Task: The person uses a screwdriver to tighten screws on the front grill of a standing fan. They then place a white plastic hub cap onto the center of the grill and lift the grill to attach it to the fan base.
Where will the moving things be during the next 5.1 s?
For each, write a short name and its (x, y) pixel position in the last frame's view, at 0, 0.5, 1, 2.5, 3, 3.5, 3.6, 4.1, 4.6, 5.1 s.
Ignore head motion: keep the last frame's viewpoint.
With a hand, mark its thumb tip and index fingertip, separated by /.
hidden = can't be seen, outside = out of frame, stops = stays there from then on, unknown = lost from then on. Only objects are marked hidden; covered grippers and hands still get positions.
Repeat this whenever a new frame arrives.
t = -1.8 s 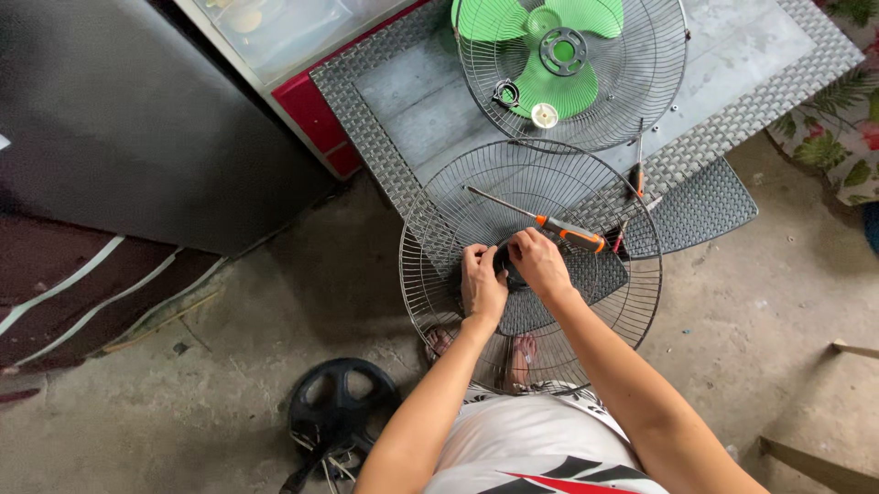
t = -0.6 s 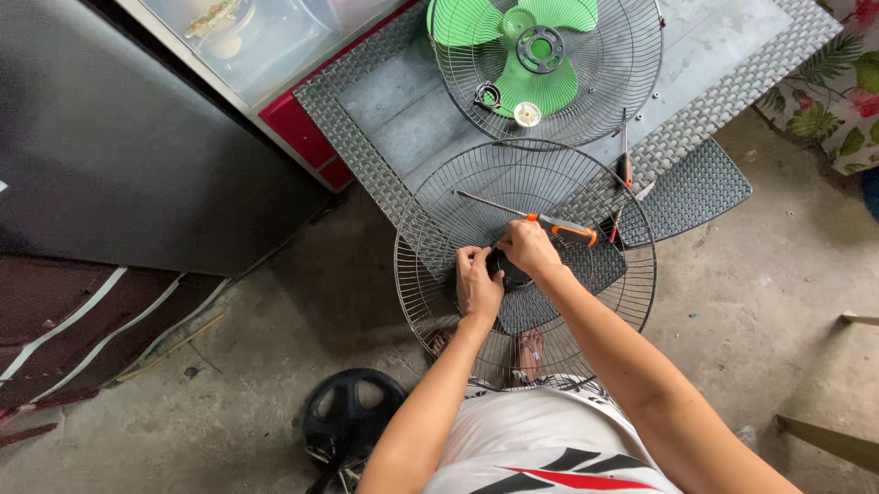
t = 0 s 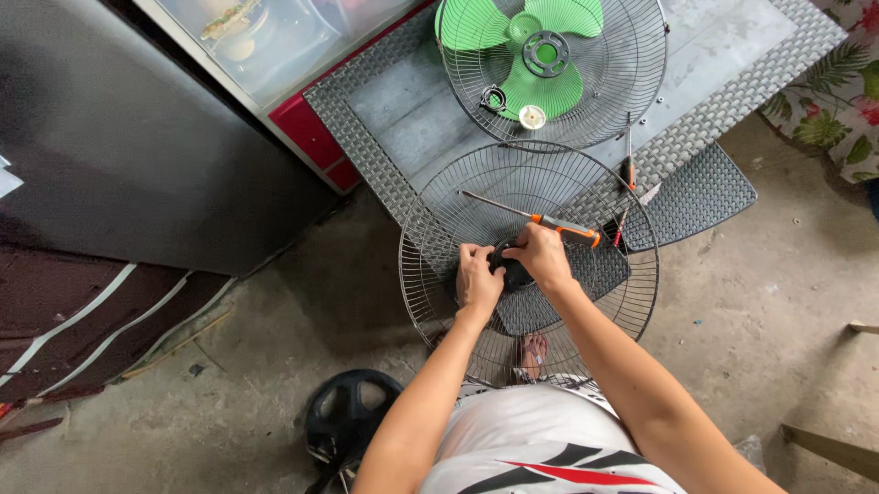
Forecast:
orange and black screwdriver: (544, 221) (544, 223) (530, 201) (539, 213) (540, 214) (543, 218) (540, 222) (536, 222) (512, 212) (517, 216)
left hand: (503, 270)/(492, 250) (496, 255)/(485, 236) (506, 240)/(507, 224) (501, 246)/(497, 243) (499, 244)/(497, 243) (500, 243)/(497, 242) (502, 243)/(498, 242) (501, 245)/(497, 245) (509, 241)/(500, 225) (506, 236)/(499, 230)
right hand: (506, 251)/(524, 242) (559, 236)/(566, 214) (524, 214)/(540, 176) (531, 227)/(550, 190) (531, 228)/(548, 191) (537, 235)/(545, 201) (534, 241)/(541, 204) (528, 241)/(541, 207) (500, 230)/(524, 199) (497, 216)/(530, 203)

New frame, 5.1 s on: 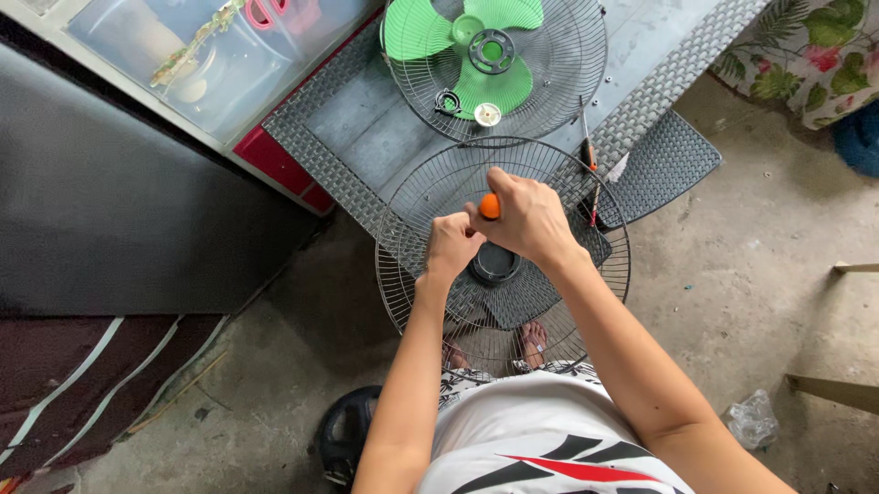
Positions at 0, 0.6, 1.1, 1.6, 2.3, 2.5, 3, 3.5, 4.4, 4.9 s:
orange and black screwdriver: (488, 210) (528, 177) (541, 186) (540, 189) (529, 195) (532, 197) (528, 203) (518, 215) (523, 219) (532, 212)
right hand: (466, 213)/(496, 195) (514, 176)/(534, 156) (526, 184)/(548, 168) (528, 188)/(543, 170) (516, 197)/(531, 176) (519, 199)/(537, 177) (518, 212)/(527, 189) (510, 228)/(512, 208) (526, 236)/(517, 213) (539, 230)/(527, 205)

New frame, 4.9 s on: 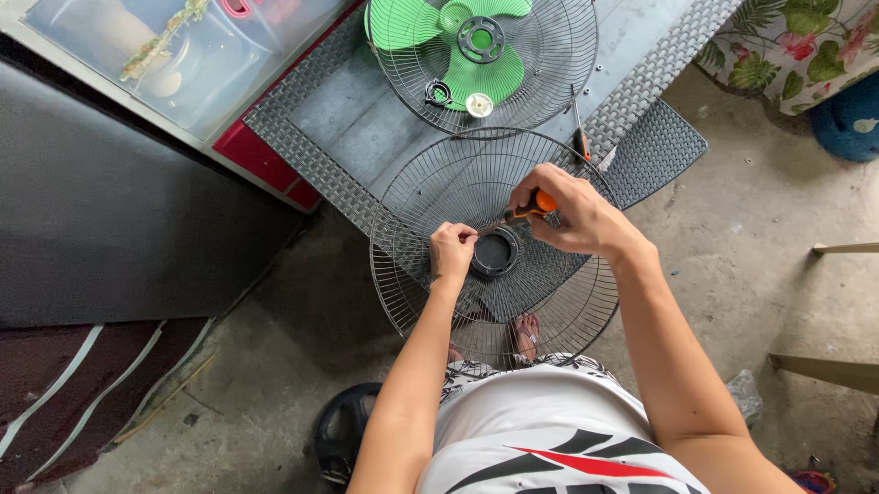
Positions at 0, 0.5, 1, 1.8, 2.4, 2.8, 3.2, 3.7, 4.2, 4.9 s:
orange and black screwdriver: (527, 207) (527, 208) (528, 206) (525, 208) (506, 212) (512, 215) (504, 215) (495, 215) hidden hidden
left hand: (474, 234)/(472, 233) (473, 234)/(473, 233) (473, 233)/(472, 232) (473, 234)/(473, 232) (495, 226)/(488, 217) (492, 228)/(490, 218) (482, 222)/(478, 217) (488, 223)/(482, 219) (497, 225)/(486, 219) (494, 227)/(490, 214)
right hand: (535, 225)/(523, 199) (535, 225)/(523, 200) (536, 227)/(521, 200) (533, 227)/(517, 205) (497, 229)/(500, 208) (506, 238)/(497, 209) (461, 232)/(469, 199) (474, 225)/(496, 198) (493, 226)/(498, 218) (498, 219)/(505, 207)

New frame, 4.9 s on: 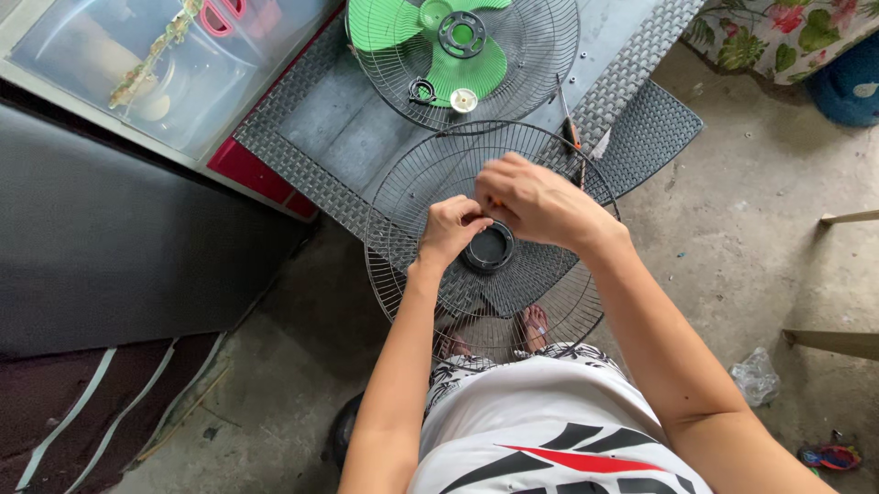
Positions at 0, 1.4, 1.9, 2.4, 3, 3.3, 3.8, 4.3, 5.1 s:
orange and black screwdriver: hidden (508, 281) (497, 257) (457, 226) (426, 232) (426, 234) (444, 209) (453, 211) (438, 215)
left hand: (488, 223)/(483, 211) (460, 234)/(460, 232) (459, 259)/(458, 229) (477, 246)/(473, 214) (459, 242)/(460, 225) (462, 231)/(457, 223) (460, 233)/(461, 227) (461, 237)/(462, 228) (460, 227)/(458, 228)
right hand: (488, 214)/(493, 202) (490, 265)/(495, 263) (474, 248)/(484, 247) (481, 252)/(477, 189) (428, 236)/(424, 220) (426, 240)/(420, 225) (422, 210)/(458, 206) (431, 199)/(466, 211) (419, 219)/(450, 213)

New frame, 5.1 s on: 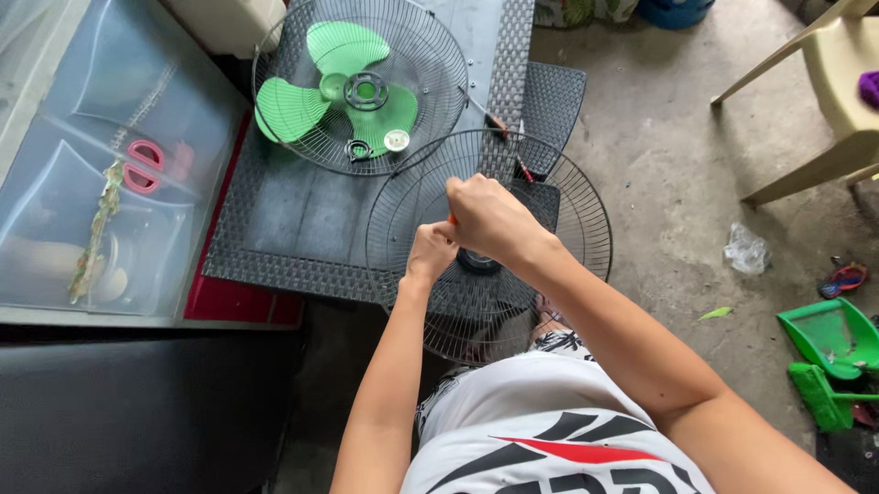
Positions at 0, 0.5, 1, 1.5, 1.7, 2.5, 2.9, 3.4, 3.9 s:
orange and black screwdriver: (452, 220) (448, 202) (453, 217) (514, 181) (508, 197) (518, 203) (510, 212) (503, 228) (509, 233)
left hand: (459, 234)/(457, 237) (465, 229)/(464, 224) (459, 235)/(454, 233) (457, 245)/(453, 241) (467, 241)/(458, 242) (462, 248)/(452, 238) stops
right hand: (438, 231)/(461, 212) (450, 221)/(445, 188) (442, 225)/(462, 202) (501, 179)/(514, 164) (496, 196)/(513, 185) (495, 215)/(506, 199) (492, 220)/(501, 203) (499, 244)/(490, 222) (510, 251)/(497, 233)

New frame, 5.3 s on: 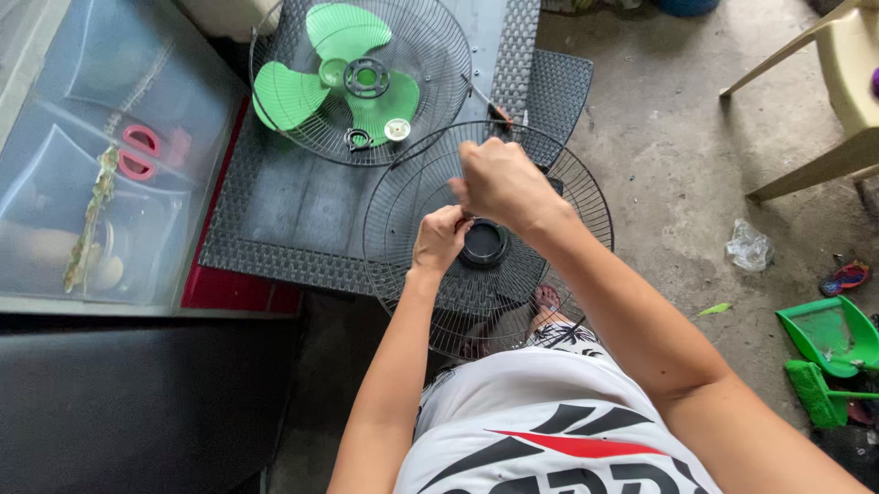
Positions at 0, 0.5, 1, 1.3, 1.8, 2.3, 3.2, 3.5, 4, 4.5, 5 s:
orange and black screwdriver: (464, 214) (470, 198) (463, 191) (494, 175) (497, 186) (498, 188) (503, 183) (482, 203) (473, 202) (465, 201) (456, 199)
left hand: (470, 222)/(467, 215) (472, 220)/(473, 212) (467, 215)/(464, 213) (449, 222)/(446, 210) (453, 226)/(453, 218) (455, 225)/(456, 218) (454, 226)/(456, 220) (456, 227)/(457, 220) (460, 213)/(452, 216) (451, 212)/(449, 216) (463, 208)/(460, 202)
right hand: (453, 183)/(476, 172) (472, 209)/(465, 190) (450, 199)/(468, 178) (477, 185)/(494, 166) (483, 196)/(496, 175) (483, 197)/(495, 175) (490, 192)/(502, 172) (472, 219)/(481, 195) (435, 217)/(443, 185) (424, 197)/(442, 192) (443, 215)/(444, 192)

